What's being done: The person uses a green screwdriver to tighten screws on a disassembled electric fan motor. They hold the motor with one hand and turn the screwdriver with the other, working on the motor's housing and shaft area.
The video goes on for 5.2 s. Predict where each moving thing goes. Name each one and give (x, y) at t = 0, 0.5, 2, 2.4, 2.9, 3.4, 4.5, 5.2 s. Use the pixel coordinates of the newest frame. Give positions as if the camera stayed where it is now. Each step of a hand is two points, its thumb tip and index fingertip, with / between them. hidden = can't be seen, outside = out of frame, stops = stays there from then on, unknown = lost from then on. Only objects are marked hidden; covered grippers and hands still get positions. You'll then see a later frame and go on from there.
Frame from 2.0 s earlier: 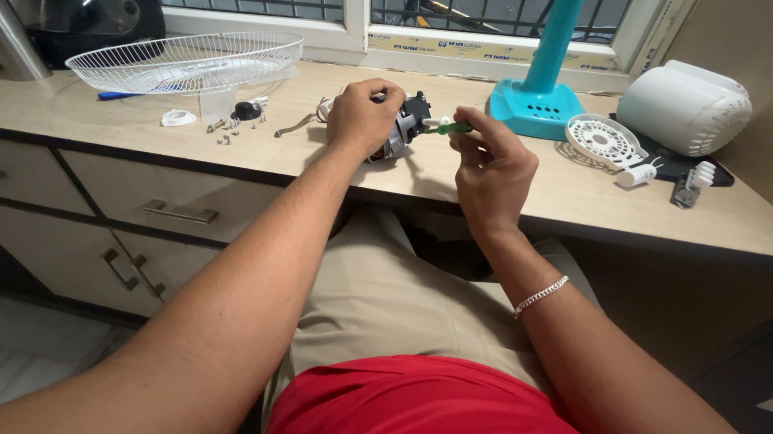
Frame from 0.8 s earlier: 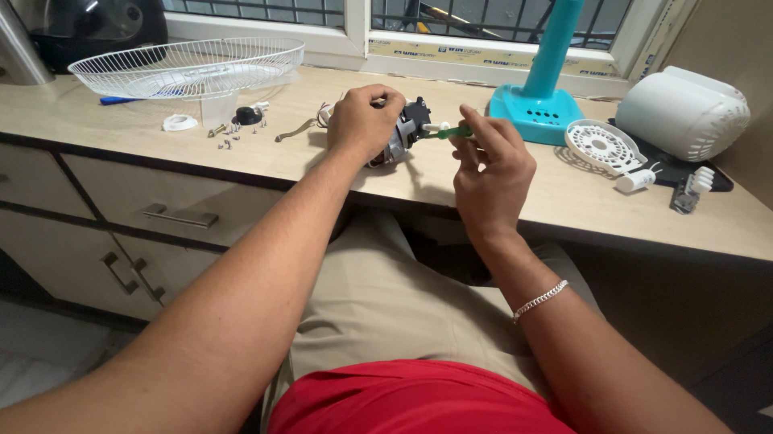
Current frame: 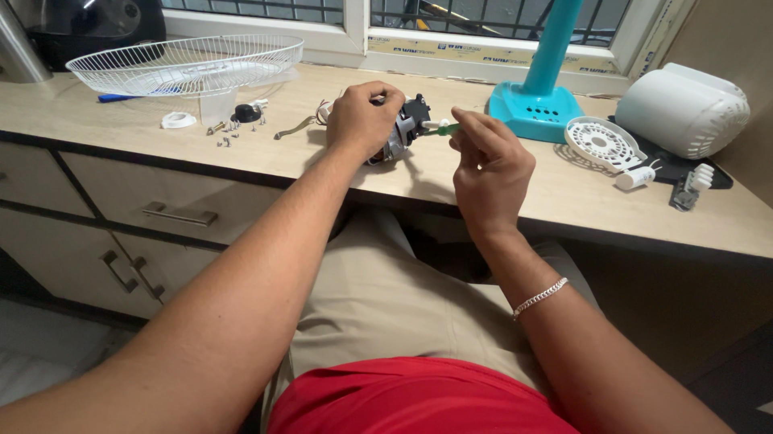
green screwdriver: (451, 129) (452, 131) (471, 131) (476, 134) (471, 134) (465, 127) stops
right hand: (458, 136)/(453, 105) (462, 141)/(452, 107) (491, 117)/(490, 124) (498, 120)/(495, 131) (487, 119)/(485, 133) (482, 105)/(483, 126) (492, 106)/(491, 131) (490, 102)/(495, 130)

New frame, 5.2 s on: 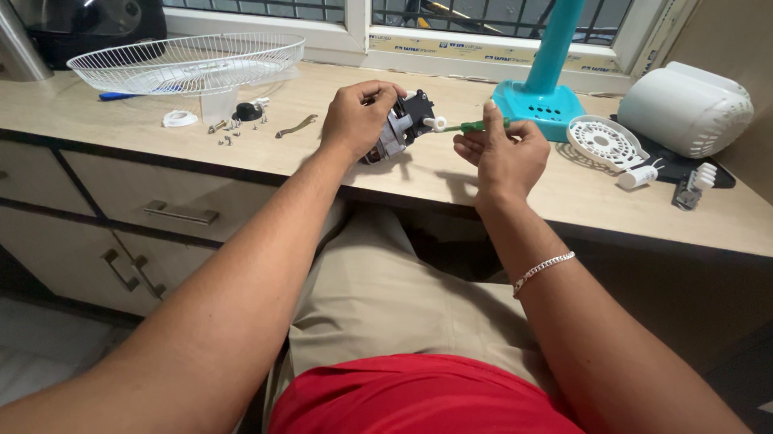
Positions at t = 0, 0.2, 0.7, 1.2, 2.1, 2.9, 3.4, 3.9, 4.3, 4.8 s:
right hand: (491, 101)/(496, 129) (486, 102)/(500, 132) (485, 108)/(494, 128) (481, 108)/(480, 124) (489, 93)/(485, 118) (486, 85)/(493, 109) (478, 88)/(480, 100) (473, 95)/(467, 115) (487, 86)/(488, 103) (480, 84)/(491, 108)

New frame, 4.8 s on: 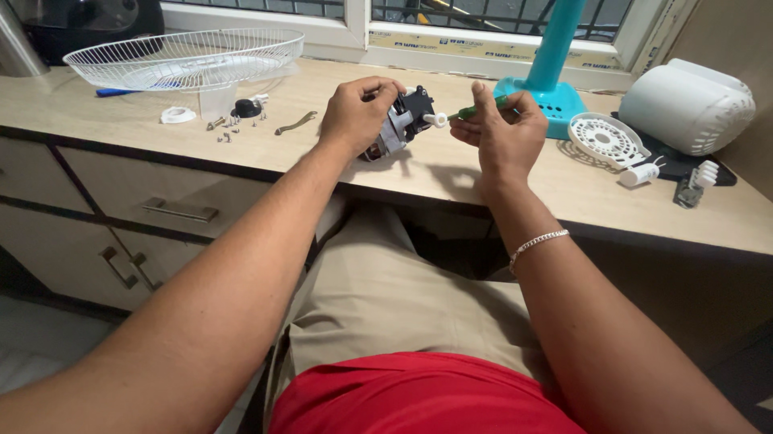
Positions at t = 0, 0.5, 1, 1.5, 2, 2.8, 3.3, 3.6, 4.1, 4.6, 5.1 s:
green screwdriver: (467, 112) (476, 96) (464, 112) (457, 115) (459, 122) (438, 128) (432, 126) (434, 126) (469, 127) (470, 133) (509, 144)
right hand: (481, 80)/(491, 104) (455, 88)/(456, 98) (468, 89)/(466, 107) (459, 97)/(456, 116) (436, 126)/(439, 134) (419, 124)/(421, 144) (416, 119)/(428, 143) (417, 119)/(413, 143) (448, 144)/(454, 131) (450, 151)/(460, 151) (529, 100)/(514, 121)

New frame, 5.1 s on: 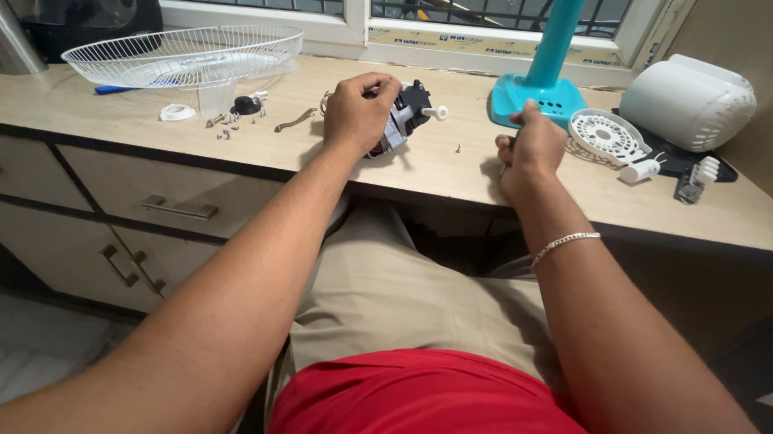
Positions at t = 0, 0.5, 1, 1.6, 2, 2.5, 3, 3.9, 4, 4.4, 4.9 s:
green screwdriver: (512, 141) (484, 79) (469, 85) (473, 83) (475, 82) (476, 83) (467, 79) (460, 79) (464, 78) stops
left hand: (397, 83)/(394, 85) (414, 96)/(399, 89) (404, 96)/(398, 86) stops
right hand: (532, 97)/(517, 118) (488, 64)/(490, 75) (458, 72)/(462, 74) (458, 74)/(460, 74) (455, 72)/(458, 74) (458, 71)/(462, 75) (471, 59)/(473, 73) (434, 76)/(448, 69) (438, 73)/(450, 69) (445, 76)/(458, 71) (449, 70)/(464, 63)

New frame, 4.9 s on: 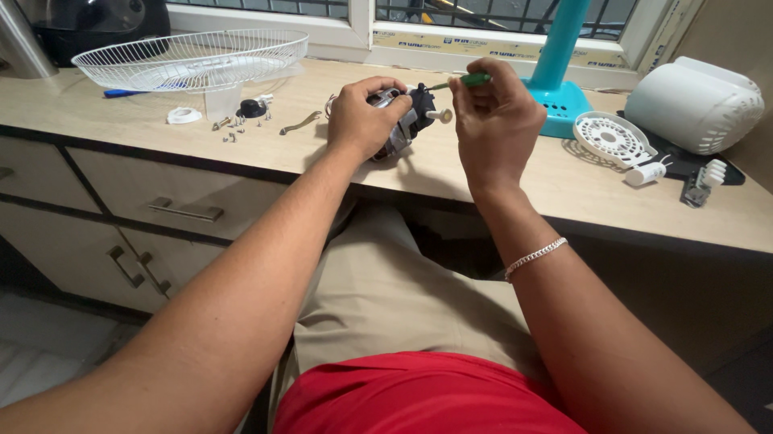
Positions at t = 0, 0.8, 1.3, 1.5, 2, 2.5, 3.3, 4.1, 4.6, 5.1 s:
green screwdriver: (470, 81) (466, 86) (473, 93) (467, 81) (458, 72) (461, 74) (460, 148) (460, 149) (468, 131) (462, 190)
left hand: (407, 103)/(401, 92) (406, 103)/(400, 91) (406, 103)/(402, 91) (406, 103)/(402, 92) (405, 104)/(402, 93) (405, 104)/(401, 92) (408, 100)/(404, 93) (411, 97)/(404, 95) (413, 100)/(409, 96) (422, 113)/(423, 107)
right hand: (451, 76)/(466, 69) (464, 91)/(464, 64) (455, 83)/(484, 42) (453, 74)/(477, 43) (465, 74)/(465, 47) (467, 74)/(464, 39) (467, 102)/(446, 124) (471, 95)/(443, 129) (443, 123)/(443, 130) (460, 101)/(448, 128)

